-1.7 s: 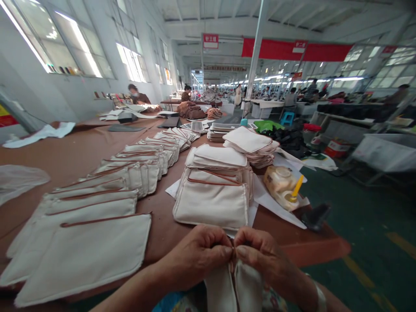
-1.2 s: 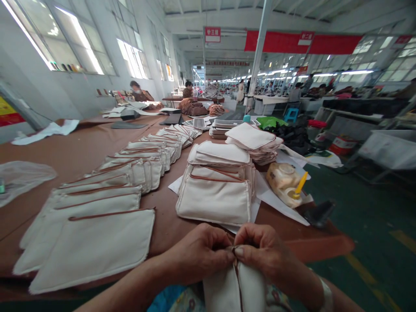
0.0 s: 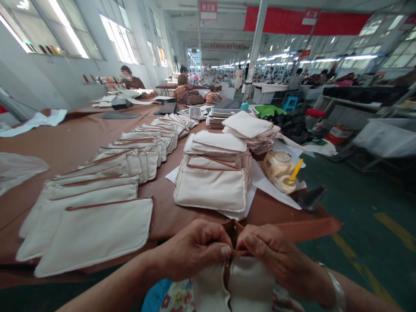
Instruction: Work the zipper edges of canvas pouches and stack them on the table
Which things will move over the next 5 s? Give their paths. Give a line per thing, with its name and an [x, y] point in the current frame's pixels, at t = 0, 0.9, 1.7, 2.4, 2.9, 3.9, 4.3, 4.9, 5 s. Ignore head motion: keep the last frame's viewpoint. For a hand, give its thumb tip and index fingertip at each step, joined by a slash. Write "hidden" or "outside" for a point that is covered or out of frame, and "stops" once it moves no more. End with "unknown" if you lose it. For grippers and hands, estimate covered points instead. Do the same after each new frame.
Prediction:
cream canvas pouch with brown zipper edge: [231, 279] [230, 264] [227, 268] [222, 252] [216, 259] [208, 258] [220, 262] [225, 263] [225, 263]
left hand: [236, 251]/[230, 263] [235, 234]/[225, 245] [227, 231]/[221, 249] [211, 257]/[188, 255] [187, 256]/[183, 258] [206, 213]/[205, 228] [227, 243]/[223, 239] [228, 239]/[225, 245] [228, 237]/[225, 245]
right hand: [245, 240]/[248, 262] [232, 236]/[244, 250] [238, 247]/[247, 254] [254, 232]/[254, 241] [241, 240]/[253, 244] [222, 235]/[229, 243] [226, 228]/[226, 230] [229, 222]/[232, 237] [230, 221]/[231, 236]

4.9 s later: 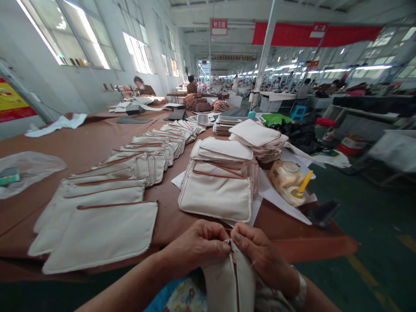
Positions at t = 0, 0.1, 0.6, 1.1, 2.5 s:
cream canvas pouch with brown zipper edge: [230, 277] [230, 277] [231, 277] [231, 279] [229, 286]
left hand: [234, 251]/[231, 257] [234, 249]/[230, 258] [234, 245]/[226, 255] [236, 254]/[225, 261] [239, 263]/[229, 275]
right hand: [235, 233]/[238, 249] [236, 231]/[237, 248] [229, 241]/[234, 248] [234, 247]/[232, 250] [242, 258]/[244, 275]

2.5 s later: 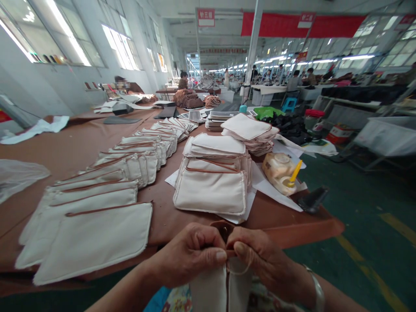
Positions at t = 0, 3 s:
cream canvas pouch with brown zipper edge: [221, 277] [199, 191]
left hand: [230, 254]/[222, 267] [214, 204]/[212, 192]

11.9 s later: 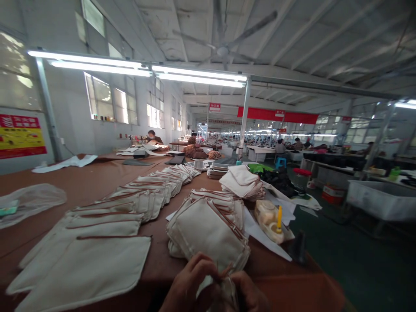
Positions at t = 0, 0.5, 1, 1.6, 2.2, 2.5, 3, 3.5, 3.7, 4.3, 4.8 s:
cream canvas pouch with brown zipper edge: [218, 295] [216, 290] [202, 288] [188, 292] outside outside outside outside outside outside outside
left hand: [216, 286]/[217, 284] [213, 307]/[201, 292] [197, 294]/[189, 288] [189, 279]/[178, 275] [193, 308]/[196, 310] [203, 307]/[202, 311] [208, 308]/outside [205, 305]/outside [205, 304]/outside [206, 291]/outside outside

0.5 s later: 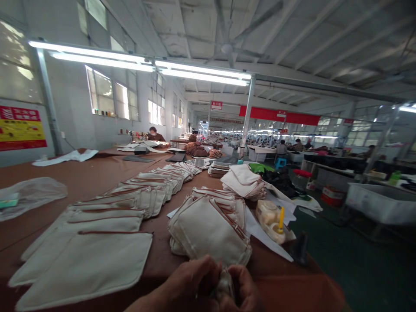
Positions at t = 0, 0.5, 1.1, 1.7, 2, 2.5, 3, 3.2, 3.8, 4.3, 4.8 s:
cream canvas pouch with brown zipper edge: [223, 289] [210, 287] [194, 290] outside outside outside outside outside outside outside outside
left hand: [221, 306]/[207, 291] [205, 293]/[195, 286] [195, 277]/[183, 273] [200, 306]/[202, 309] [211, 307]/[208, 309] [215, 307]/[213, 311] [212, 304]/outside [211, 303]/outside [212, 290]/outside outside outside

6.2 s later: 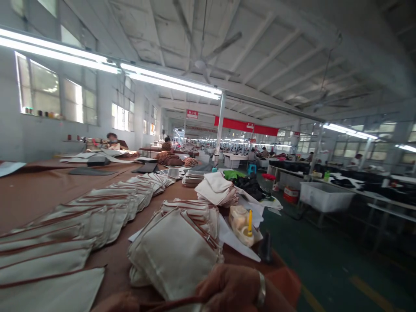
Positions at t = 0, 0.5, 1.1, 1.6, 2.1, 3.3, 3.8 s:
cream canvas pouch with brown zipper edge: [176, 307] outside outside outside [188, 310] outside outside

